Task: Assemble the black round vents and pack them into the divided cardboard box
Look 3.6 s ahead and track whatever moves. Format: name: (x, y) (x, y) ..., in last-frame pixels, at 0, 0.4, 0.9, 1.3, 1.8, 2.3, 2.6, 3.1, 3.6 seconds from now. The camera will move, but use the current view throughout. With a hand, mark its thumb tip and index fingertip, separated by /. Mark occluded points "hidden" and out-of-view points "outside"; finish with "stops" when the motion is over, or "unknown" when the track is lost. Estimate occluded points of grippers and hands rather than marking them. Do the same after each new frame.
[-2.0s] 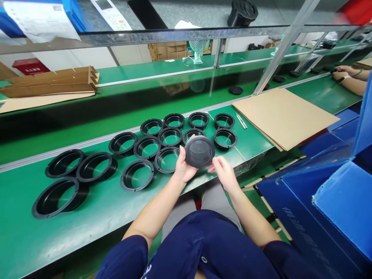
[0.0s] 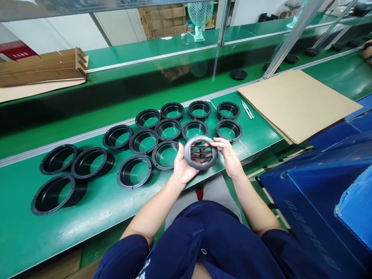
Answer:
black round louvered vent cover: (201, 153) (202, 154) (203, 155) (203, 155) (206, 157) (224, 129) (220, 137) (225, 138) (219, 145)
black flanged vent ring: (229, 130) (229, 130) (229, 130) (229, 130) (229, 130) (229, 130) (229, 130) (229, 130) (219, 141)
left hand: (181, 142)/(199, 139) (183, 142)/(199, 137) (183, 142)/(201, 138) (184, 143)/(204, 140) (196, 148)/(210, 146) (198, 147)/(210, 147) (202, 149)/(212, 153) (208, 154)/(212, 152) (211, 158)/(209, 144)
right hand: (226, 146)/(211, 145) (224, 151)/(210, 147) (223, 150)/(208, 147) (225, 150)/(209, 144) (201, 179)/(204, 145) (217, 136)/(226, 117) (220, 133)/(226, 113) (245, 124)/(240, 119) (229, 152)/(225, 139)

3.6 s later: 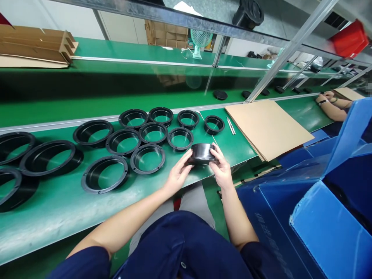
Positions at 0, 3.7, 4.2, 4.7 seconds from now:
black round louvered vent cover: (220, 95) (220, 95) (206, 92) (158, 80)
right hand: (210, 163)/(208, 150) (177, 93)/(177, 94) (212, 90)/(212, 93) (175, 93)/(182, 97)

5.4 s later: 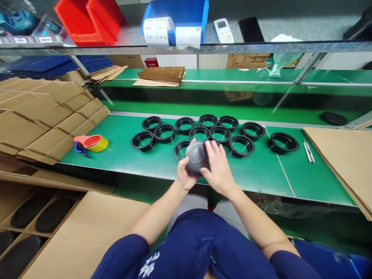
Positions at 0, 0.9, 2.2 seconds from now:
black round louvered vent cover: (197, 157) (210, 168) (204, 167)
left hand: (188, 156)/(193, 142) (198, 153)/(214, 156) (195, 154)/(211, 161)
right hand: (202, 168)/(206, 146) (224, 163)/(213, 162) (201, 181)/(204, 151)

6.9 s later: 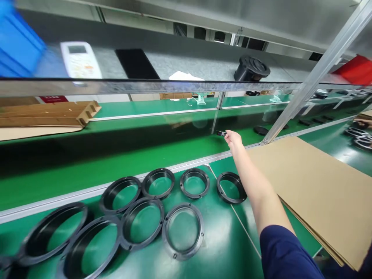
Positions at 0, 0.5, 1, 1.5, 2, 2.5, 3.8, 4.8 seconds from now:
right hand: (226, 127)/(226, 129) outside unknown

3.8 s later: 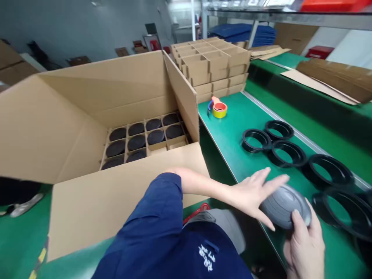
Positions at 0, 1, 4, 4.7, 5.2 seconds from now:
black round louvered vent cover: (285, 205) (153, 148) hidden hidden hidden
black round louvered vent cover: hidden hidden hidden outside (334, 237)
black flanged vent ring: (284, 210) (157, 150) hidden hidden hidden
left hand: (274, 234)/(286, 178) (161, 164)/(164, 145) outside (357, 197)/(349, 176) (327, 197)/(357, 219)
right hand: (293, 207)/(303, 200) (275, 208)/(272, 200) unknown

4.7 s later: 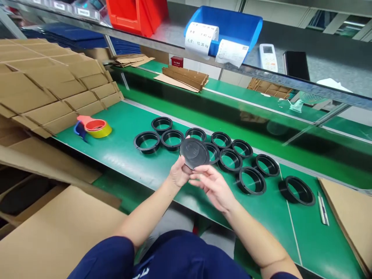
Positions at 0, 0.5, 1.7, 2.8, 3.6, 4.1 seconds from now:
black round louvered vent cover: (195, 153) (197, 183) (204, 183) (182, 177) (189, 184) (3, 245)
black flanged vent ring: (147, 142) (147, 142) (147, 142) (147, 142) (196, 186) (60, 227)
left hand: (186, 156)/(192, 142) (186, 162)/(204, 163) (141, 142)/(135, 137) (157, 175)/(163, 176) (183, 206)/(177, 171) (36, 254)/(31, 202)
right hand: (201, 178)/(198, 173) (207, 179)/(200, 173) (197, 196)/(204, 168) (176, 190)/(182, 162) (195, 183)/(200, 170) (172, 188)/(173, 181)

